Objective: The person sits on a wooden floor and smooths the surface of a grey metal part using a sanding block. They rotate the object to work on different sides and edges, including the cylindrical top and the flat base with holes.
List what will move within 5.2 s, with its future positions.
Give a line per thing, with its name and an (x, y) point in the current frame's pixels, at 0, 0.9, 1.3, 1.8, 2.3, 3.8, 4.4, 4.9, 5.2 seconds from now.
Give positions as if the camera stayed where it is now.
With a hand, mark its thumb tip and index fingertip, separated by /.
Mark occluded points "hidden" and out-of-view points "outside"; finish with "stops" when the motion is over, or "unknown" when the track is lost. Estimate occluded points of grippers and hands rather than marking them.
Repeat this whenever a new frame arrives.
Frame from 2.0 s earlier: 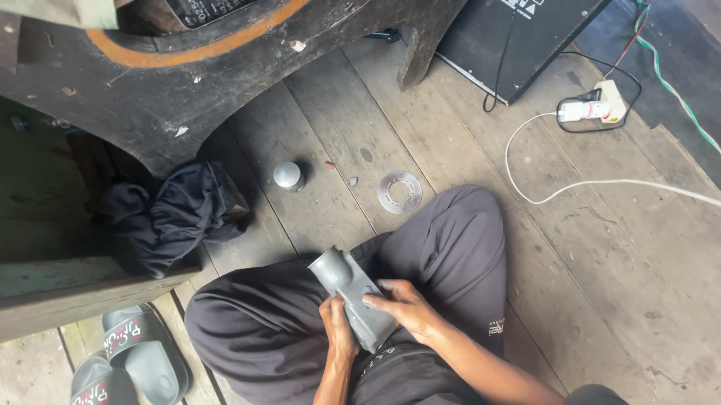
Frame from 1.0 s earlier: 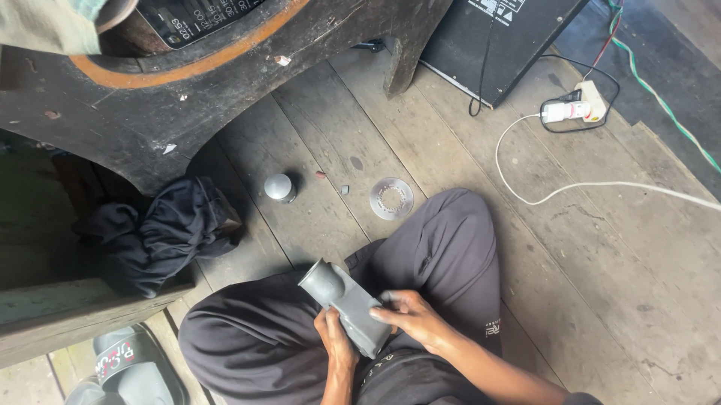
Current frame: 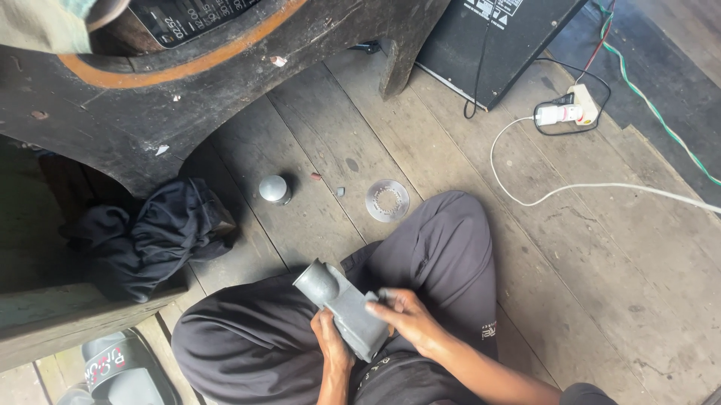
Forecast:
grey metal part: (344, 309) (344, 310) (344, 311) (348, 313) (351, 312) (369, 313) (375, 307) (382, 307) (390, 302)
small grey sandpaper piece: (371, 299) (370, 302) (368, 300) (370, 312) (372, 301) (387, 330) (394, 322) (387, 305) (391, 312)
left hand: (327, 311)/(344, 311) (329, 314)/(345, 313) (330, 314)/(346, 313) (335, 317)/(348, 313) (337, 316)/(351, 313) (354, 313)/(375, 320) (367, 306)/(384, 312) (368, 309)/(384, 323) (374, 305)/(384, 307)
right hand: (370, 308)/(369, 311) (371, 310)/(369, 312) (369, 308)/(368, 312) (369, 318)/(366, 317) (373, 310)/(370, 309) (377, 335)/(380, 311) (380, 324)/(389, 298) (378, 317)/(388, 288) (383, 323)/(389, 290)

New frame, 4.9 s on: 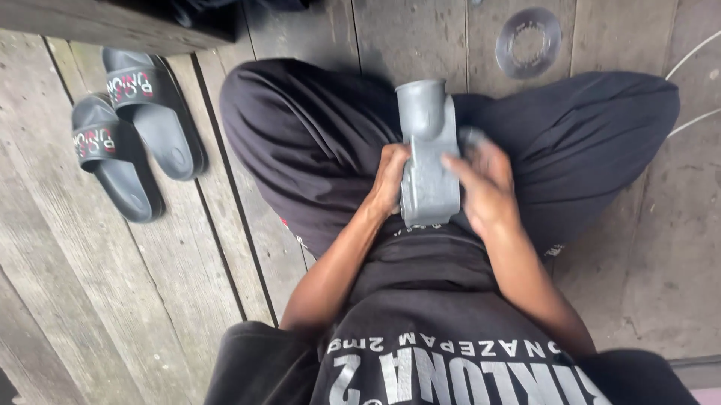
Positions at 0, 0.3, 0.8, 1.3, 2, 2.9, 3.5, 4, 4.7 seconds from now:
grey metal part: (429, 155) (432, 154) (421, 153) (429, 170) (432, 164) (436, 165) (432, 171) stops
small grey sandpaper piece: (447, 158) (450, 167) (427, 151) (409, 207) (419, 154) (426, 191) (442, 179) (435, 205) (437, 171)
left hand: (415, 150)/(421, 173) (418, 149)/(419, 155) (419, 124)/(432, 148) (419, 150)/(422, 167) (425, 154)/(425, 162) (431, 153)/(432, 169) (426, 160)/(429, 182) (420, 165)/(428, 165) (427, 152)/(434, 157)
right hand: (434, 165)/(456, 139) (436, 174)/(462, 142) (419, 180)/(421, 160) (413, 262)/(414, 199) (422, 254)/(418, 181) (429, 259)/(427, 184) (434, 251)/(433, 186) (437, 242)/(440, 190) (444, 186)/(443, 178)

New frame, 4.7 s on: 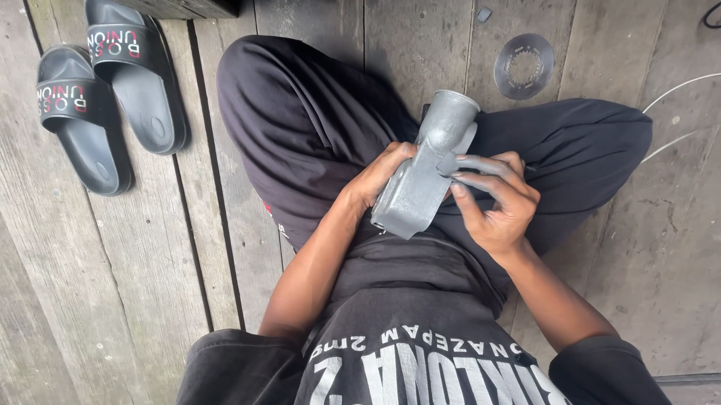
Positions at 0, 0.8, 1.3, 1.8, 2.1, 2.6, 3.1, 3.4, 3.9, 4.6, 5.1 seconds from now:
grey metal part: (425, 166) (411, 162) (401, 169) (405, 165) (420, 174) (415, 168) (425, 169) (424, 169) (425, 169) (424, 164) (423, 163)
small grey sandpaper piece: (446, 165) (436, 163) (441, 187) (447, 191) (448, 193) (442, 181) (444, 190) (446, 188) (442, 193) (444, 170) (435, 182)
left hand: (427, 150)/(428, 157) (411, 145)/(411, 147) (392, 146)/(406, 151) (401, 145)/(414, 156) (431, 153)/(433, 164) (428, 152)/(423, 159) (426, 151)/(427, 168) (424, 153)/(421, 175) (425, 151)/(420, 176) (420, 150)/(418, 171) (428, 141)/(425, 162)
right hand: (452, 180)/(450, 173) (438, 191)/(433, 172) (467, 203)/(443, 187) (475, 218)/(451, 195) (485, 190)/(474, 176) (462, 187)/(450, 186) (458, 195)/(450, 194) (459, 190)/(450, 190) (457, 201)/(448, 203) (451, 202)/(440, 192) (449, 198)/(433, 183)

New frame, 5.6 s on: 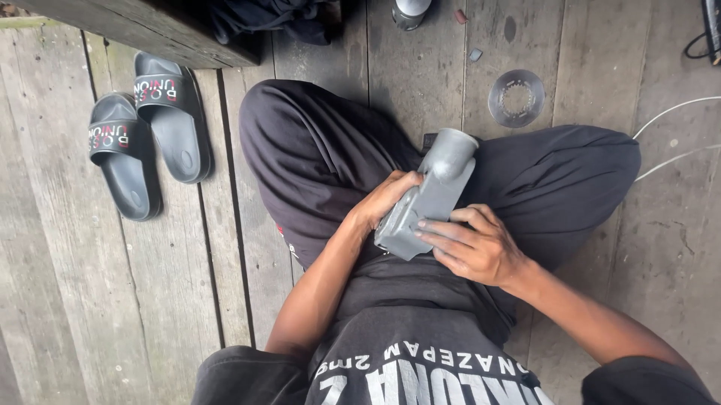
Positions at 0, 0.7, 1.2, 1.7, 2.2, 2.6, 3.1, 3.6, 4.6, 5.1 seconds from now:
small grey sandpaper piece: (421, 228) (479, 155) (450, 164) (455, 158) (463, 150) (454, 164) (459, 140) (452, 158) (454, 132) (443, 148)
left hand: (423, 180)/(424, 199) (418, 186)/(420, 192) (419, 182)/(421, 187) (420, 175)/(416, 184) (423, 180)/(416, 181) (418, 176)/(416, 182) (420, 180)/(419, 197) (421, 175)/(418, 186) (432, 173)/(427, 193) (430, 173)/(426, 194)
right hand: (437, 230)/(427, 227) (484, 166)/(486, 163) (462, 176)/(447, 163) (449, 185)/(448, 154) (448, 187)/(454, 150) (433, 205)/(444, 165) (426, 196)/(450, 147) (415, 216)/(446, 159) (418, 187)/(450, 136) (412, 213)/(442, 150)

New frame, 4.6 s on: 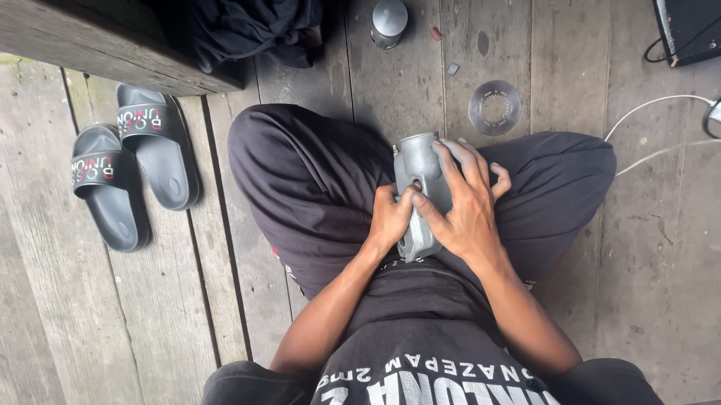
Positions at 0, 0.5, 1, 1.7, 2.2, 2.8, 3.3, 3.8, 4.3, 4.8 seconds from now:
grey metal part: (419, 196) (420, 197) (421, 204) (411, 199) (416, 209) (415, 222) (403, 221) (401, 217) (424, 215) (435, 220)
small grey sandpaper piece: (437, 144) (427, 160) (438, 163) (439, 165) (443, 169) (447, 183) (456, 193) (456, 194) (470, 179) (497, 200)
left hand: (421, 184)/(419, 203) (419, 183)/(418, 204) (424, 189)/(418, 205) (407, 186)/(404, 199) (408, 193)/(407, 206) (409, 213)/(406, 214) (411, 220)/(396, 213) (407, 216)/(385, 207) (448, 223)/(407, 204) (449, 237)/(410, 210)
right hand: (407, 199)/(434, 148) (404, 224)/(428, 162) (406, 223)/(435, 160) (422, 213)/(434, 164) (443, 184)/(447, 167) (442, 197)/(444, 175) (446, 204)/(451, 203) (448, 203)/(449, 202) (462, 186)/(464, 186) (482, 197)/(486, 217)

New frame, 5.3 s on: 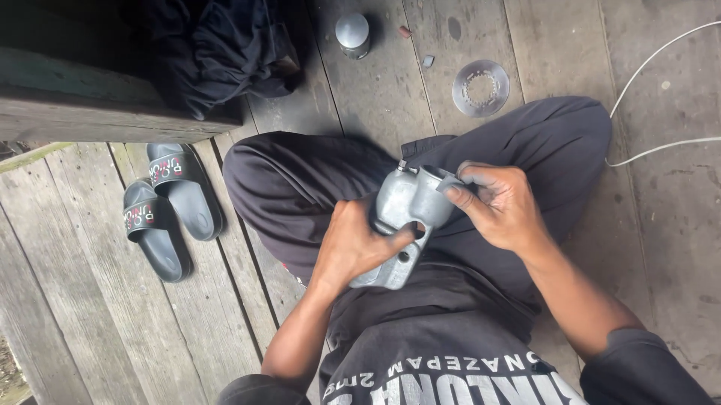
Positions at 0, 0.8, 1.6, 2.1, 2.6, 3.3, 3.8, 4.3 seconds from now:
grey metal part: (403, 225) (396, 230) (401, 223) (390, 227) (381, 228) (390, 230) (394, 237) (404, 236)
small grey sandpaper piece: (449, 185) (450, 188) (441, 191) (431, 185) (437, 194) (427, 227) (435, 242) hidden
left hand: (411, 234)/(386, 233) (400, 237)/(373, 241) (411, 238)/(355, 204) (400, 236)/(358, 227) (394, 235)/(350, 215) (398, 242)/(345, 205) (396, 249)/(362, 218) (404, 252)/(371, 216)
right hand: (443, 187)/(461, 209) (442, 183)/(448, 205) (431, 188)/(451, 210) (426, 196)/(436, 203) (428, 206)/(422, 200) (418, 238)/(435, 226) (425, 251)/(438, 234) (433, 252)/(447, 225)

